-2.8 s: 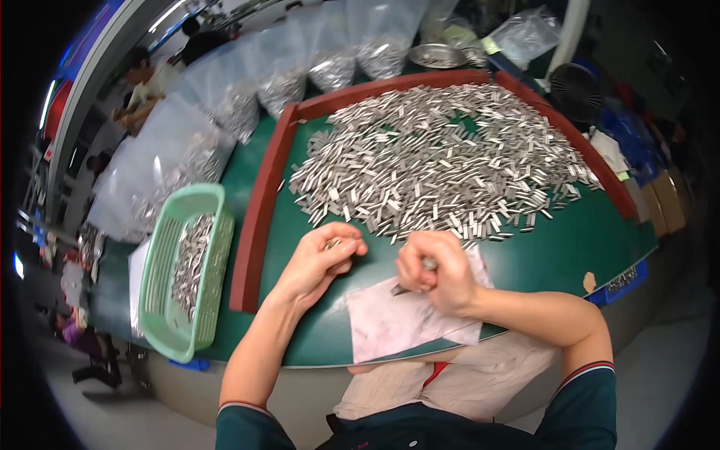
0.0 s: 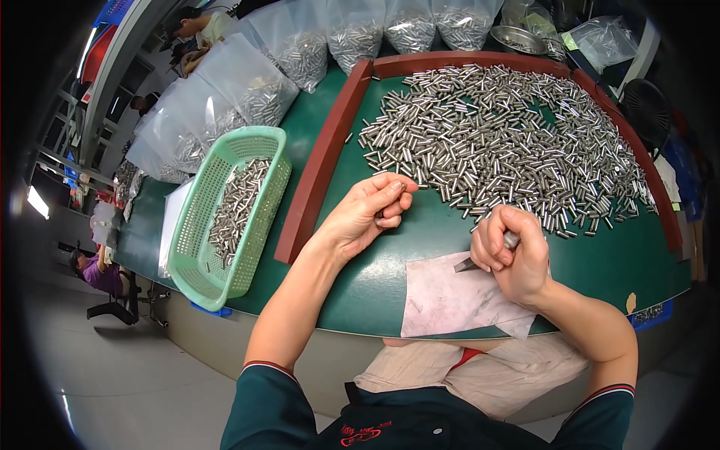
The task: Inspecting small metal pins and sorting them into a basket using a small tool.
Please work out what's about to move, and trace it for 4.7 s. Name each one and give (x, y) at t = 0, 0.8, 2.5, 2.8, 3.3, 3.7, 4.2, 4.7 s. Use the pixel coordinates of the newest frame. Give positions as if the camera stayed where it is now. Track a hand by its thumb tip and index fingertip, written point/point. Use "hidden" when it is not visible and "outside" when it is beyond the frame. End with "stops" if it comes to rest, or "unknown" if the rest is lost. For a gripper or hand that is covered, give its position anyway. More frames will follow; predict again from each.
handful of small metal pins: (389, 202) (428, 266) (396, 216) (415, 249) (425, 266) (424, 267) (425, 264) (430, 265)
left hand: (400, 184)/(410, 189) (446, 272)/(441, 266) (411, 193)/(421, 197) (441, 248)/(436, 247) (443, 274)/(433, 263) (443, 273)/(430, 268) (446, 271)/(432, 264) (452, 268)/(438, 264)
right hand: (502, 209)/(500, 252) (498, 211)/(496, 254) (500, 212)/(496, 253) (505, 212)/(498, 253) (512, 211)/(514, 256) unknown

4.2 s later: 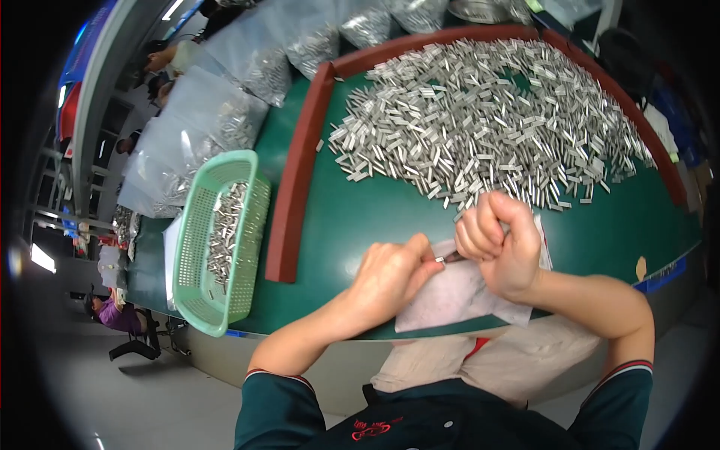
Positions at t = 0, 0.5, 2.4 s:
handful of small metal pins: (414, 263) (420, 263) (350, 197)
left hand: (437, 266)/(421, 262) (442, 263)/(428, 261) (373, 183)/(362, 174)

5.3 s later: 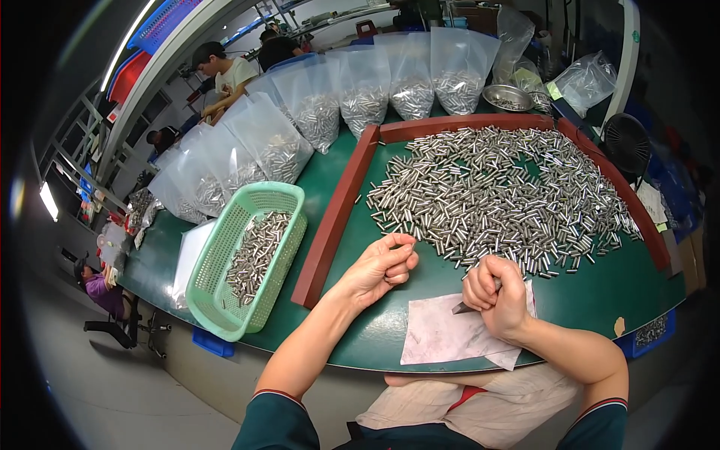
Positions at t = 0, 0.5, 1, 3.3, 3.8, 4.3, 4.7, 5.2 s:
small metal blade tool: (477, 297) (476, 297) hidden (478, 300) (476, 302) (470, 300) (492, 274) (480, 298)
handful of small metal pins: (395, 256) (396, 257) (397, 258) (421, 311) (422, 311) (423, 309) (411, 284) (412, 277)
left hand: (407, 246)/(409, 244) (411, 250)/(409, 246) (411, 251)/(408, 247) (437, 314)/(428, 310) (439, 315)/(428, 311) (440, 311)/(429, 307) (420, 267)/(426, 277) (435, 282)/(427, 276)

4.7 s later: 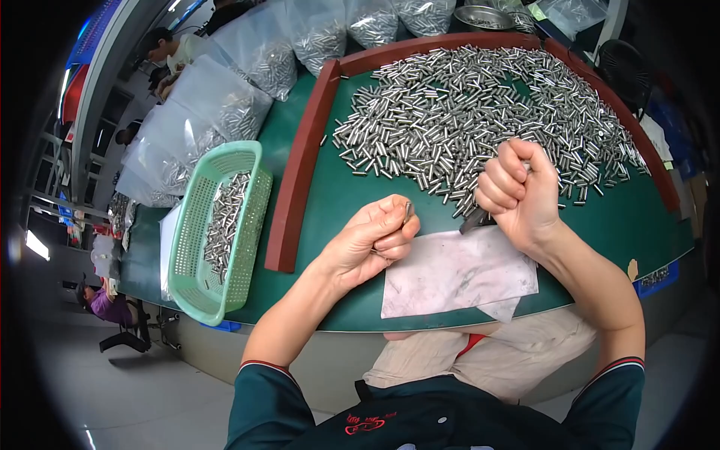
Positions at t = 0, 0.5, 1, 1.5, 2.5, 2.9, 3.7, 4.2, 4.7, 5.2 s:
small metal blade tool: (491, 206) (478, 236) (479, 235) (476, 234) (617, 262) hidden hidden hidden hidden hidden
handful of small metal pins: (393, 226) (395, 217) (394, 211) (169, 198) hidden hidden hidden hidden hidden hidden
left hand: (400, 204)/(410, 215) (423, 220)/(412, 214) (405, 198)/(415, 199) (168, 175)/(181, 171) (366, 169)/(364, 150) (354, 172)/(351, 157) (428, 233)/(431, 229) (438, 242)/(439, 241) (398, 232)/(401, 234) (383, 242)/(384, 244)
right hand: (508, 141)/(523, 179) (479, 184)/(500, 224) (483, 181)/(501, 220) (479, 180)/(499, 218) (604, 242)/(614, 256) (630, 230)/(634, 247) (634, 228)/(637, 247) (635, 227)/(638, 247) (622, 236)/(629, 251) (623, 238)/(631, 253)

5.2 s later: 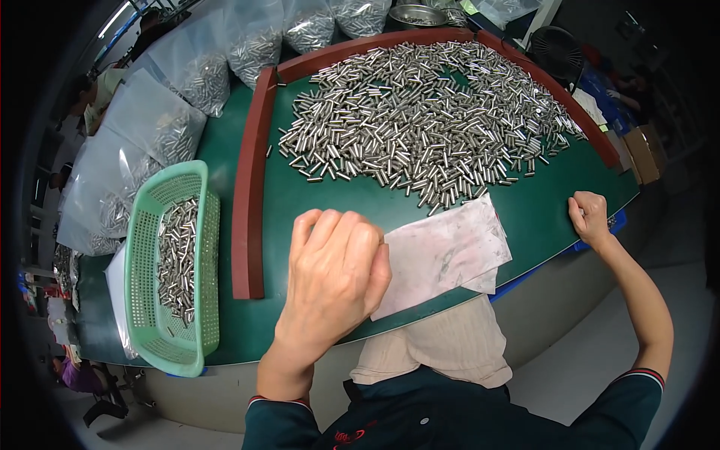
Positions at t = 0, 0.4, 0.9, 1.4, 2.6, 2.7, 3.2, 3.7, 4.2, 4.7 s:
small metal blade tool: hidden hidden hidden (556, 243) (522, 254) (523, 255) (523, 256) (523, 256) (526, 255) (517, 259)
left hand: (362, 247)/(367, 248) (338, 298)/(340, 304) (261, 421)/(256, 426) (410, 297)/(409, 245) (440, 268)/(436, 195) (442, 273)/(436, 199) (435, 212)/(432, 200) (444, 201)/(442, 196) (428, 187)/(426, 185) (225, 345)/(228, 349)
right hand: (570, 200)/(579, 211) (567, 200)/(576, 211) (565, 198)/(574, 209) (540, 226)/(542, 224) (482, 261)/(482, 236) (483, 262)/(483, 236) (483, 262)/(482, 235) (483, 261)/(482, 235) (485, 260)/(484, 234) (491, 249)/(485, 225)

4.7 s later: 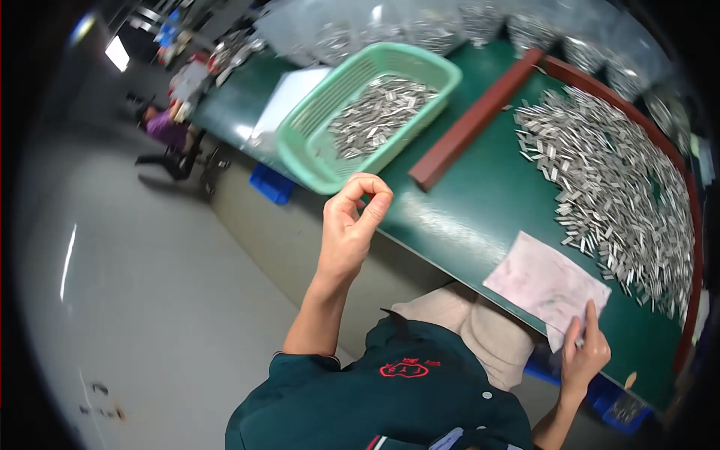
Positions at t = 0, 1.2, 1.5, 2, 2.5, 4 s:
small metal blade tool: (583, 346) (593, 335) (594, 342) (576, 348) (604, 385) (597, 297)
small metal pin: hidden hidden hidden hidden (561, 244) (557, 277)
left hand: (387, 197)/(384, 202) (299, 247)/(294, 246) (274, 240)/(294, 230) (442, 270)/(458, 248) (549, 237)/(560, 239) (549, 273)/(551, 270)
right hand: (578, 322)/(591, 303) (587, 314)/(595, 297) (589, 321)/(598, 304) (569, 325)/(585, 308) (604, 351)/(612, 340) (626, 284)/(602, 307)

